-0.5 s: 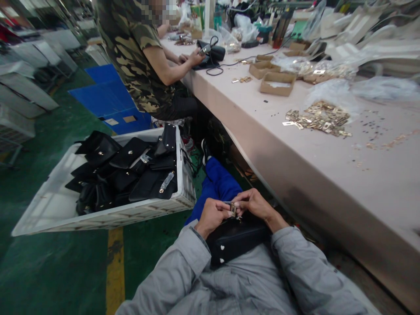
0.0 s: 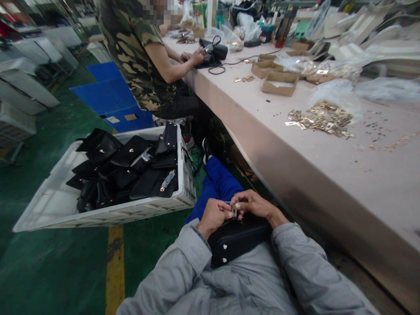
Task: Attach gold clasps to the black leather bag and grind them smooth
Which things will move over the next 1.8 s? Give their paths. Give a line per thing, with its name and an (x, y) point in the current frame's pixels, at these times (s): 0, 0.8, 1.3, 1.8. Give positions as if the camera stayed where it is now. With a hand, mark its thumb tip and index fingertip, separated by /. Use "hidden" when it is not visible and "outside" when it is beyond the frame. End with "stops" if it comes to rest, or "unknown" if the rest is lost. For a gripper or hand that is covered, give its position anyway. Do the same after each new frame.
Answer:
right hand: (236, 208)/(232, 208) (232, 216)/(228, 208) stops

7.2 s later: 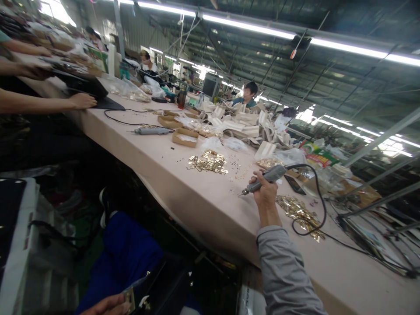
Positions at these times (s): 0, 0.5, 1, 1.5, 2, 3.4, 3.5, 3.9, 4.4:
gray corded rotary tool: (268, 178) (270, 180) (277, 191) (233, 256) (220, 261) (215, 259) (215, 259) (216, 260) (214, 264)
right hand: (259, 172)/(263, 172) (262, 174)/(266, 173) (269, 185)/(272, 182) (232, 247)/(233, 240) (216, 252)/(217, 247) (211, 242)/(211, 245) (211, 243)/(211, 245) (211, 247)/(211, 248) (203, 255)/(203, 254)

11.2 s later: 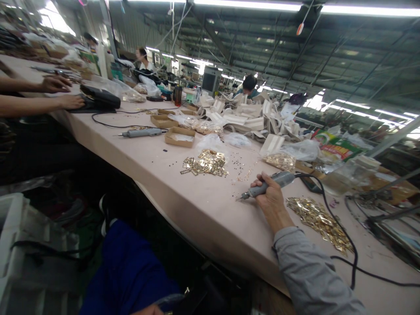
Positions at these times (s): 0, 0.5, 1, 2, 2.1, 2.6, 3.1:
gray corded rotary tool: (270, 185) (274, 183) (274, 259) outside outside outside outside
right hand: (262, 173)/(265, 177) (266, 172)/(270, 176) (277, 233)/(289, 248) outside outside outside outside

